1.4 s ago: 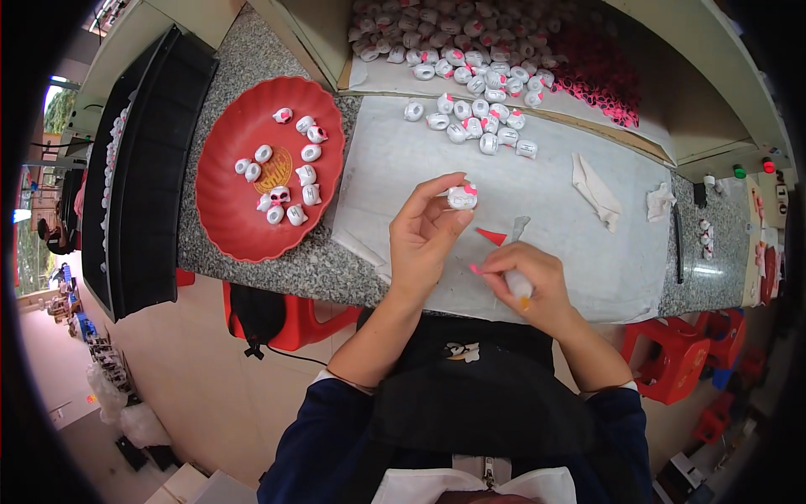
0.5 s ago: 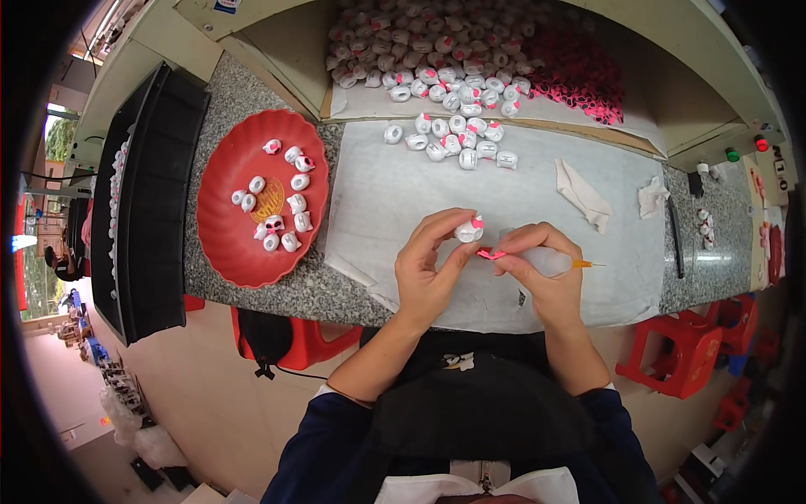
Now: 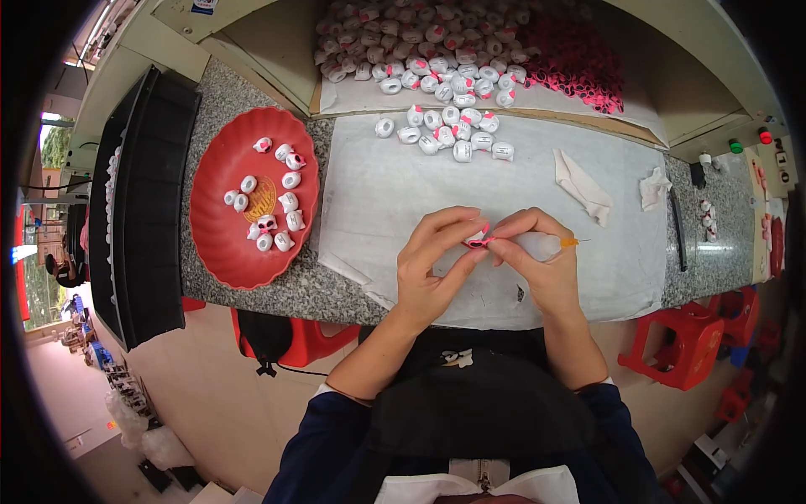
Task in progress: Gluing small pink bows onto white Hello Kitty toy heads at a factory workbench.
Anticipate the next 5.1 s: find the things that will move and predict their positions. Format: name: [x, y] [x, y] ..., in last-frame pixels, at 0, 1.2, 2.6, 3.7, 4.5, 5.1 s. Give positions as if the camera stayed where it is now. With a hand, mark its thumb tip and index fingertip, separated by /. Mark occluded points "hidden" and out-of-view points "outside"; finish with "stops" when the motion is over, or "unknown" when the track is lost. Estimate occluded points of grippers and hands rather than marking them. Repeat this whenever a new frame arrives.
glue bottle with orange nozzle: [540, 246] [536, 250] [536, 258] [570, 220] [543, 266] [535, 274]
white Hello Kitty toy head: [475, 236] [483, 244] [486, 266] [301, 187] stops
white Hello Kitty toy head: [502, 151] [502, 151] [502, 151] [480, 170] [457, 228] [460, 226]
tiny pink toy sunglasses: [479, 243] hidden hidden hidden [304, 187] [304, 187]
left hand: [476, 250]/[477, 221] [478, 263]/[483, 230] [486, 285]/[489, 259] [492, 174]/[499, 160] [464, 245]/[457, 210] [465, 244]/[454, 206]
right hand: [494, 244]/[500, 236] [490, 259]/[487, 230] [495, 278]/[495, 250] [568, 237]/[578, 188] [523, 291]/[568, 258] [508, 295]/[557, 264]

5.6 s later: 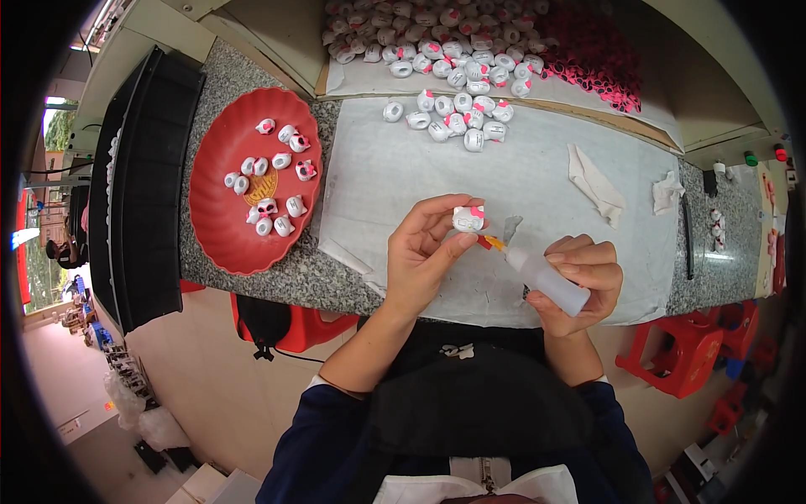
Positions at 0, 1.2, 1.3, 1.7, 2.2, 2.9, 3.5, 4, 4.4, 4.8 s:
glue bottle with orange nozzle: [545, 277] [543, 279] [542, 280] [546, 276] [605, 145] [585, 83] [587, 220] [544, 236] [542, 237] [539, 245]
white Hello Kitty toy head: [469, 218] [475, 225] [475, 224] [472, 220] [448, 213] [465, 213] [467, 220] [479, 228] [477, 227] [488, 241]
tiny pink toy sunglasses: hidden hidden hidden hidden hidden hidden [525, 221] [481, 240] [486, 242] hidden
left hand: [472, 237]/[464, 198] [482, 242]/[478, 206] [481, 243]/[479, 207] [479, 239]/[475, 203] [453, 232]/[441, 194] [471, 234]/[463, 196] [472, 238]/[466, 204] [480, 246]/[482, 217] [474, 247]/[476, 211] [481, 259]/[485, 230]
right hand: [515, 296]/[568, 270] [511, 295]/[565, 271] [509, 297]/[563, 273] [518, 291]/[567, 268] [593, 153]/[605, 135] [578, 82]/[582, 72] [538, 221]/[545, 213] [500, 241]/[503, 234] [499, 244]/[508, 208] [491, 254]/[489, 220]

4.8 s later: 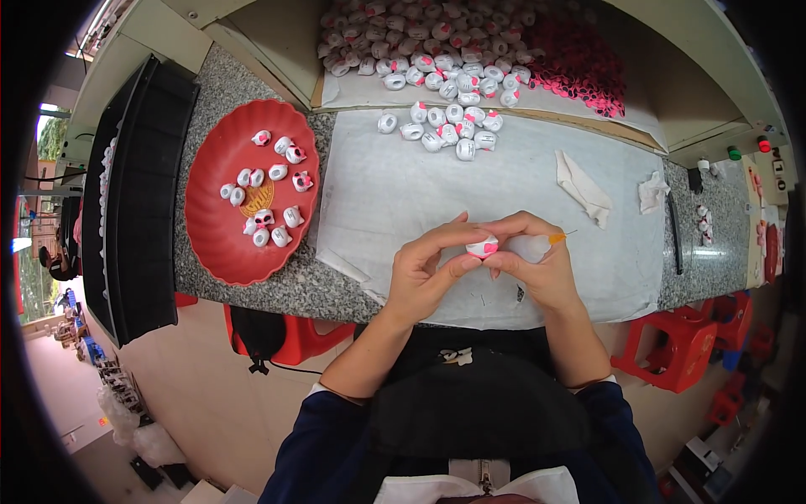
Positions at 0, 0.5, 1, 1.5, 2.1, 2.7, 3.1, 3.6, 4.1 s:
glue bottle with orange nozzle: [531, 247] [534, 247] [537, 249] [536, 257] [535, 255] [538, 237] [531, 227] [591, 224] [546, 262]
white Hello Kitty toy head: [482, 246] [484, 247] [486, 248] [489, 266] [488, 264] [337, 212] [278, 198] stops
white Hello Kitty toy head: [466, 149] [466, 149] [466, 149] [466, 149] [466, 149] [466, 149] [468, 150] [471, 214] [455, 214]
left hand: [476, 262]/[479, 235] [478, 263]/[484, 233] [481, 268]/[484, 238] [485, 288]/[487, 266] [487, 288]/[488, 261] [354, 225]/[340, 202] [450, 172]/[475, 159] [463, 223]/[466, 194] [458, 234]/[443, 193]
right hand: [486, 258]/[483, 225] [489, 259]/[485, 231] [492, 258]/[487, 231] [496, 277]/[492, 254] [492, 275]/[491, 245] [507, 250]/[523, 195] [526, 245]/[526, 203] [584, 239]/[601, 204] [527, 284]/[564, 252]

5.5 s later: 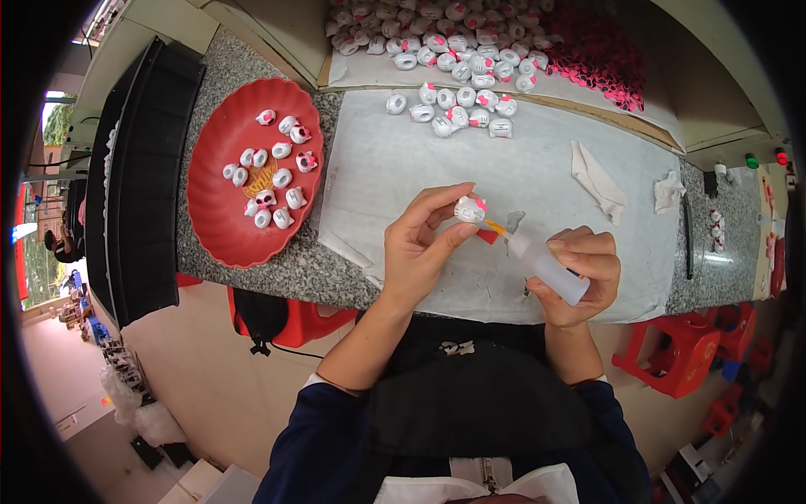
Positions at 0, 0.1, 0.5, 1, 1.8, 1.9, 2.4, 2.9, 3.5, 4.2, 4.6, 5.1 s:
glue bottle with orange nozzle: [547, 265] [545, 264] [544, 270] [622, 213] [583, 85] [588, 111] [585, 227] [542, 222] [533, 234] [532, 243] stops
white Hello Kitty toy head: [470, 209] [471, 211] [470, 210] [467, 208] [467, 208] [460, 208] [465, 212] [476, 220] [480, 228] [487, 244] stops
tiny pink toy sunglasses: hidden hidden hidden hidden hidden hidden [518, 225] [482, 229] [481, 239] hidden hidden hidden
left hand: [472, 229]/[466, 185] [474, 230]/[469, 188] [474, 231]/[473, 193] [473, 229]/[469, 191] [473, 229]/[467, 191] [469, 227]/[459, 190] [471, 232]/[461, 195] [476, 238]/[471, 205] [473, 248]/[476, 216] [476, 258]/[483, 233] stops
right hand: [513, 282]/[564, 258] [513, 282]/[563, 258] [519, 288]/[559, 260] [607, 219]/[633, 198] [585, 93]/[588, 77] [588, 114]/[586, 99] [539, 224]/[547, 218] [498, 226]/[506, 222] [485, 247]/[485, 208] [487, 263]/[487, 226] [490, 259]/[492, 224] [494, 253]/[488, 224]

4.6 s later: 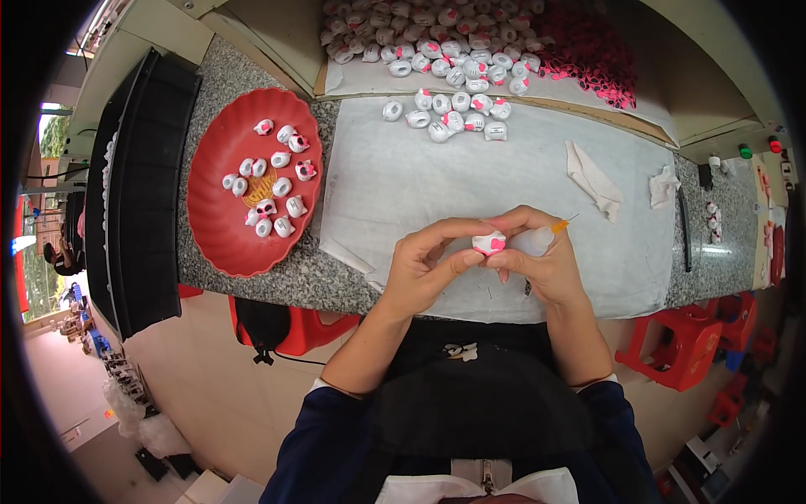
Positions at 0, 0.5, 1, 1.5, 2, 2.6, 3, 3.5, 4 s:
glue bottle with orange nozzle: [534, 241] [532, 243] [534, 245] [535, 251] [535, 249] [530, 236] [544, 237] [559, 223] [575, 205]
white Hello Kitty toy head: [489, 242] [487, 243] [488, 246] [489, 258] [489, 256] [482, 228] [392, 193] [259, 142] [259, 142]
left hand: [478, 260]/[486, 231] [477, 256]/[482, 231] [480, 261]/[485, 235] [486, 281]/[486, 253] [486, 282]/[485, 254] [480, 247]/[481, 220] [390, 208]/[381, 178] [435, 141]/[449, 119] [447, 194]/[469, 176]
right hand: [490, 260]/[490, 226] [493, 254]/[487, 226] [493, 259]/[488, 232] [496, 272]/[489, 243] [498, 273]/[489, 245] [486, 246]/[480, 220] [507, 243]/[514, 178] [557, 234]/[562, 192] [575, 221]/[581, 178]

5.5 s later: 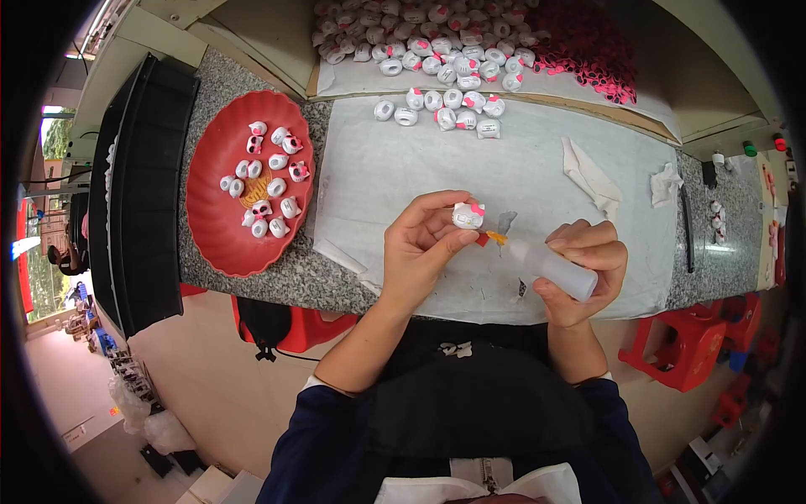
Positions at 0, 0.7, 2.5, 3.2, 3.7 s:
glue bottle with orange nozzle: [552, 266] [549, 266] [555, 62] [548, 232] [536, 231]
right hand: [521, 285]/[575, 255] [516, 289]/[573, 257] [541, 66]/[558, 58] [498, 240]/[506, 230] [489, 234]/[500, 221]

